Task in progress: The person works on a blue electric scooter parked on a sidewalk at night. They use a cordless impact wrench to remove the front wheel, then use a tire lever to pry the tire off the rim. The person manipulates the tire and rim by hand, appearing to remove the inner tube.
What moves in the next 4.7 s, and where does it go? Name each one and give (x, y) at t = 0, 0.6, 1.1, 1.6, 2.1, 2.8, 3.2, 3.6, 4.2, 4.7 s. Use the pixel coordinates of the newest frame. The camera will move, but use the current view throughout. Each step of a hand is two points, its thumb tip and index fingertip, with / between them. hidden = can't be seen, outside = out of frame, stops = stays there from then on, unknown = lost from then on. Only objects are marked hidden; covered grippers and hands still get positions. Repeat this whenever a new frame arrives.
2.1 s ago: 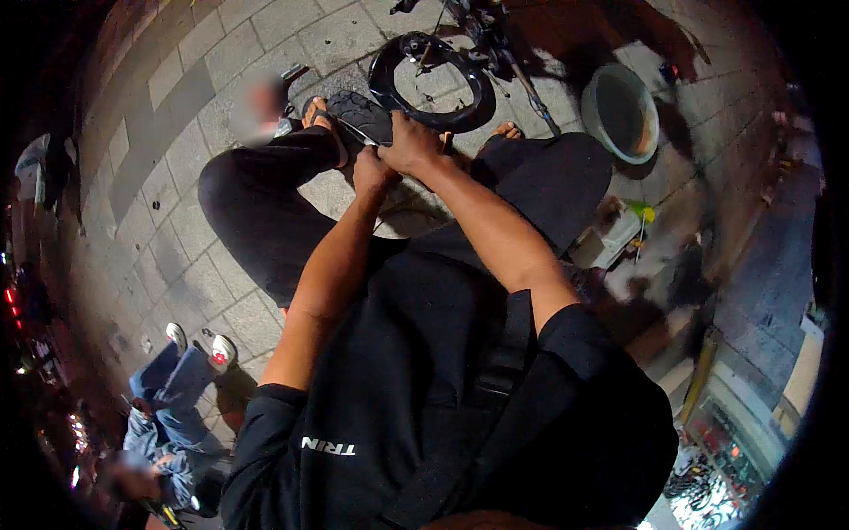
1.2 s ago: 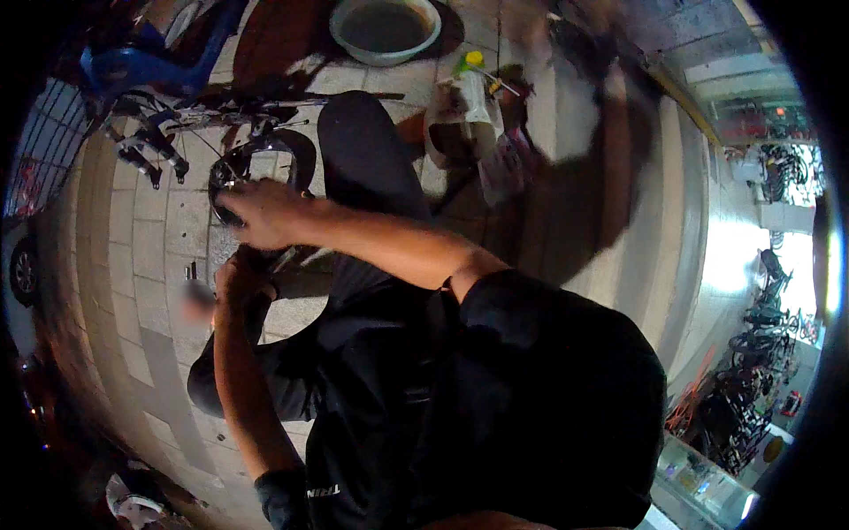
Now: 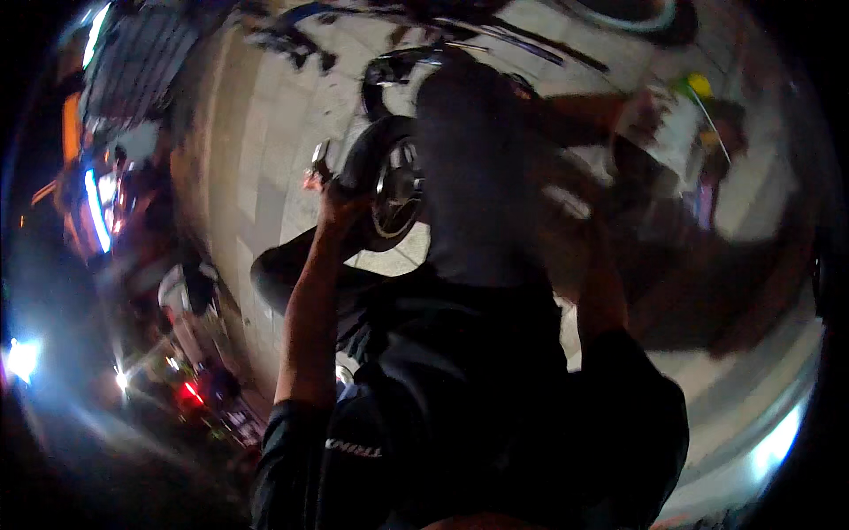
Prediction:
scooter wheel with black tire and silver rim: (385, 183) (363, 181) (364, 184) (357, 184) (353, 188) (364, 179) (378, 179) (373, 162) (372, 161) (369, 174)
long flat metal tire lever: hidden (646, 151) (344, 183) (377, 168) (362, 172) (300, 180) (307, 175) (330, 173) (379, 166) (312, 183)
left hand: (370, 198)/(361, 174) (353, 185)/(344, 178) (355, 188)/(341, 183) (348, 189)/(338, 183) (343, 193)/(334, 190) (375, 168)/(385, 176) (399, 147)/(401, 148) (399, 133)/(396, 134) (357, 161)/(369, 147) (342, 182)/(365, 167)
right hand: (578, 214)/(587, 215) (630, 231)/(649, 226) (365, 190)/(389, 165) (394, 181)/(413, 155) (378, 177)/(404, 159) (302, 169)/(298, 152) (295, 154)/(312, 142) (351, 204)/(334, 161) (425, 196)/(406, 166) (329, 182)/(335, 169)

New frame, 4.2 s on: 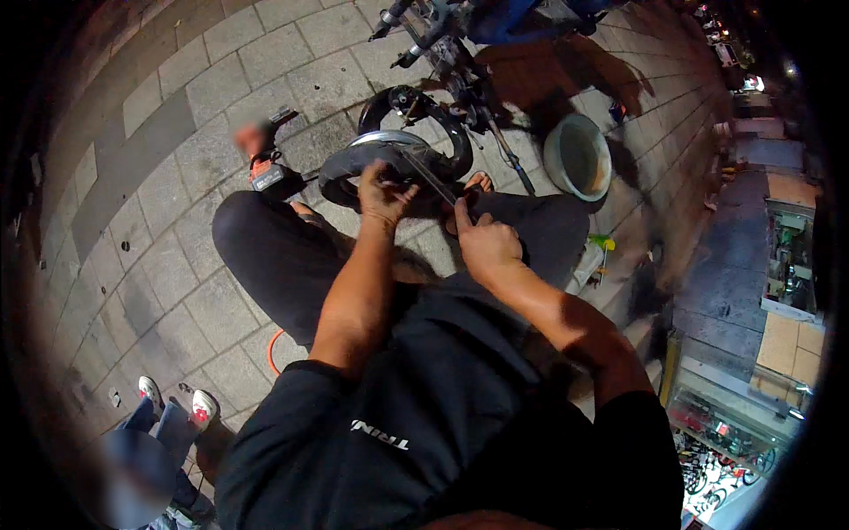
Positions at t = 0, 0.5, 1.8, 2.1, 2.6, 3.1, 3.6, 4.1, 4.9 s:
scooter wheel with black tire and silver rim: (387, 168) (350, 173) (336, 163) (349, 168) (358, 169) (341, 163) (341, 167) (379, 163) (399, 169)
long flat metal tire lever: (435, 184) (392, 153) (366, 166) (376, 147) (383, 162) (361, 178) (369, 190) (394, 179) (418, 178)
left hand: (379, 159)/(389, 154) (323, 163)/(343, 164) (316, 172)/(327, 178) (322, 174)/(338, 177) (343, 171)/(359, 177) (337, 174)/(348, 185) (348, 183)/(353, 200) (365, 163)/(354, 186) (372, 169)/(340, 174)
right hand: (471, 233)/(464, 202) (429, 170)/(428, 162) (408, 190)/(406, 172) (417, 162)/(418, 153) (424, 192)/(419, 168) (392, 208)/(399, 193) (388, 213)/(393, 197) (421, 208)/(427, 192) (463, 203)/(461, 181)

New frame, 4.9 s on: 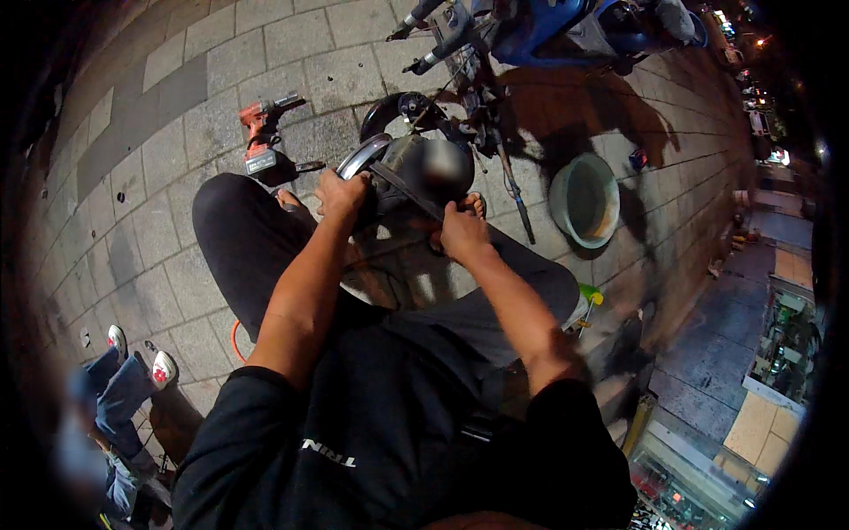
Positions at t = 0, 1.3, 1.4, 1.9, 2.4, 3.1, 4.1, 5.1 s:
scooter wheel with black tire and silver rim: (394, 180) (347, 166) (347, 165) (368, 168) (379, 177) (345, 165) (394, 188) (383, 187)
long flat metal tire lever: (411, 193) (378, 184) (378, 187) (406, 174) (410, 141) (367, 180) (436, 180) (416, 163)
left hand: (365, 175)/(334, 173) (323, 169)/(300, 174) (327, 168)/(304, 172) (345, 168)/(321, 172) (354, 174)/(328, 179) (316, 169)/(293, 176) (377, 184)/(353, 183) (371, 177)/(353, 195)
right hand: (452, 229)/(456, 206) (393, 210)/(403, 192) (392, 213)/(400, 195) (437, 201)/(447, 179) (446, 153)/(458, 148) (383, 205)/(398, 198) (466, 202)/(482, 189) (441, 177)/(461, 167)

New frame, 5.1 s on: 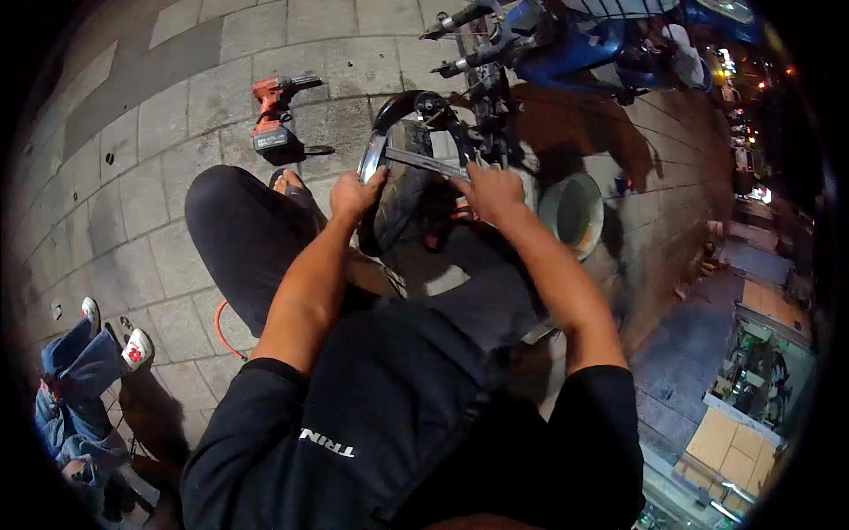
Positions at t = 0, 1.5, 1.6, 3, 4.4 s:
scooter wheel with black tire and silver rim: (394, 183) (392, 179) (390, 179) (346, 161) (405, 182)
long flat metal tire lever: (432, 164) (432, 171) (428, 171) (370, 171) (447, 186)
left hand: (385, 171)/(361, 187) (369, 174)/(361, 191) (368, 174)/(359, 190) (319, 154)/(311, 169) (397, 183)/(381, 174)
right hand: (456, 181)/(474, 174) (450, 182)/(467, 176) (446, 183)/(462, 178) (383, 184)/(392, 182) (472, 207)/(493, 202)

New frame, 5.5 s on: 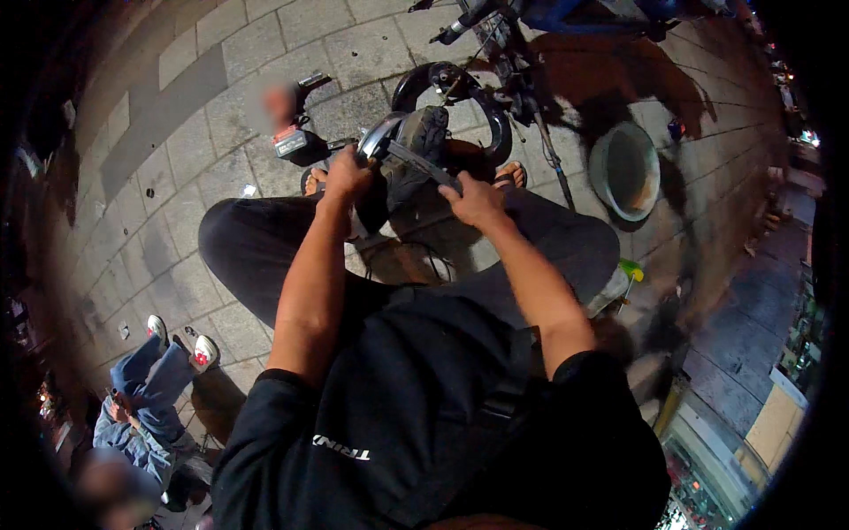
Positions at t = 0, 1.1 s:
scooter wheel with black tire and silver rim: (402, 156) (410, 179)
long flat metal tire lever: (427, 167) (461, 199)
left hand: (370, 162)/(356, 149) (409, 176)/(397, 170)
right hand: (442, 189)/(459, 180) (461, 212)/(475, 223)

